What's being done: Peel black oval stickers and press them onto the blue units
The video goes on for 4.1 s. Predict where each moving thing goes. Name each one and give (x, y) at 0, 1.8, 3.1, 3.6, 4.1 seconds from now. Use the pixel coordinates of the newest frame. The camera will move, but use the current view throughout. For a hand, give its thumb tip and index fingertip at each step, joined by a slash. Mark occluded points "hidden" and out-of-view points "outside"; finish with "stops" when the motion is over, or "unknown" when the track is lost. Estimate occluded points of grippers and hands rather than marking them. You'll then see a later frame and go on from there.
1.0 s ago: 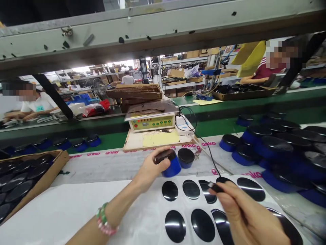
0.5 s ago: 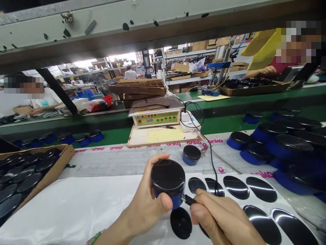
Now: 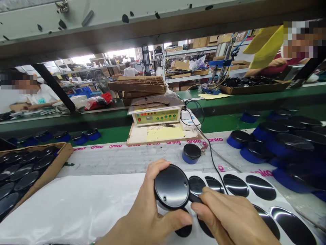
blue unit with black cap: (172, 186) (182, 196) (140, 150) stops
blue unit with black cap: (192, 153) (192, 153) (192, 167) (201, 181) (199, 183)
black cable with plug: (196, 199) hidden (211, 182) (218, 178) (223, 184)
left hand: (187, 218)/(168, 162) (185, 210)/(189, 204) (210, 190)/(190, 153) (211, 199)/(213, 168) (197, 201)/(217, 215)
right hand: (195, 199)/(198, 213) (198, 208)/(191, 218) (219, 186)/(225, 208) (218, 187)/(211, 194) (212, 198)/(199, 183)

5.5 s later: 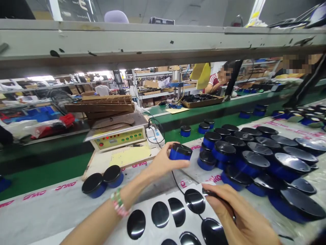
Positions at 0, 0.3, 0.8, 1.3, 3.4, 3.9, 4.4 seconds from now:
blue unit with black cap: (180, 153) (141, 200) (139, 217) (141, 223) (116, 177) stops
blue unit with black cap: (206, 160) (206, 160) (206, 160) (206, 160) (139, 204) (153, 216) (150, 214)
black cable with plug: hidden (160, 214) (161, 214) (169, 211) hidden hidden hidden
left hand: (190, 164)/(180, 146) (152, 232)/(143, 177) outside/(140, 194) (138, 238)/(156, 241) outside/(143, 183) (153, 238)/(163, 226) (143, 231)/(160, 242)

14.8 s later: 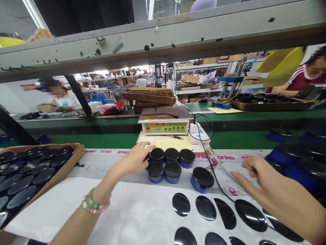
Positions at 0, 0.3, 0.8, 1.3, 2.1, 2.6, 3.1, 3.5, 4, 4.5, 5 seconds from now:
blue unit with black cap: (145, 156) (144, 158) (140, 152) (143, 157) (114, 154) stops
blue unit with black cap: (157, 154) (157, 154) (157, 154) (157, 155) (157, 155) (152, 147) (158, 141) (158, 143) (158, 146) (154, 151) (112, 129)
thin black test lead with plug: hidden (170, 147) (164, 140) (155, 149) (168, 152) (170, 147) (171, 133) (174, 137) (172, 136) (164, 147) (194, 123)
left hand: (155, 160)/(162, 149) (147, 165)/(151, 151) (146, 157)/(140, 141) (149, 162)/(144, 145) (151, 162)/(156, 146) (156, 155)/(154, 140) (162, 149)/(158, 134) (167, 149)/(155, 130) (163, 155)/(156, 139) (154, 160)/(160, 138) (121, 135)/(112, 120)

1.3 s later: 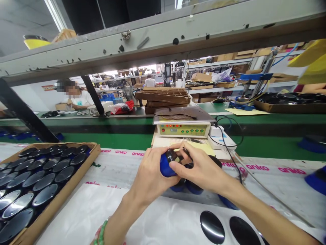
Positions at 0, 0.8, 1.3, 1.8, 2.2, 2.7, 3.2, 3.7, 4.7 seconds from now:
blue unit with black cap: (169, 164) (134, 159) stops
blue unit with black cap: (177, 160) (176, 160) (172, 151) (185, 147) (188, 150) (186, 153) (181, 158) (134, 132) (144, 136)
thin black test lead with plug: (182, 156) (188, 158) (193, 152) (203, 139) (207, 144) (204, 143) (196, 155) (228, 127) (193, 140)
left hand: (173, 170)/(169, 151) (170, 168)/(175, 150) (178, 161)/(173, 143) (190, 157)/(183, 139) (202, 159)/(184, 134) (193, 164)/(183, 145) (181, 168)/(188, 144) (143, 139)/(133, 122) (151, 143)/(143, 126)
right hand: (172, 164)/(170, 153) (187, 162)/(188, 157) (187, 156)/(188, 151) (191, 144)/(202, 146) (197, 137)/(206, 143) (191, 143)/(204, 148) (183, 156)/(193, 157) (209, 124)/(215, 133) (186, 143)/(186, 141)

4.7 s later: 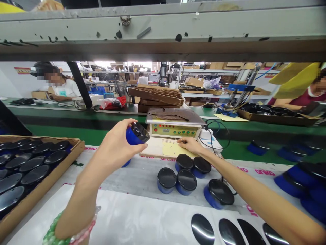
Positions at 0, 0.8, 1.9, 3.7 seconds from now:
blue unit with black cap: (137, 134) (143, 137) (145, 137) (42, 139)
left hand: (144, 142)/(136, 123) (151, 146)/(143, 126) (153, 144)/(145, 125) (45, 133)/(38, 131)

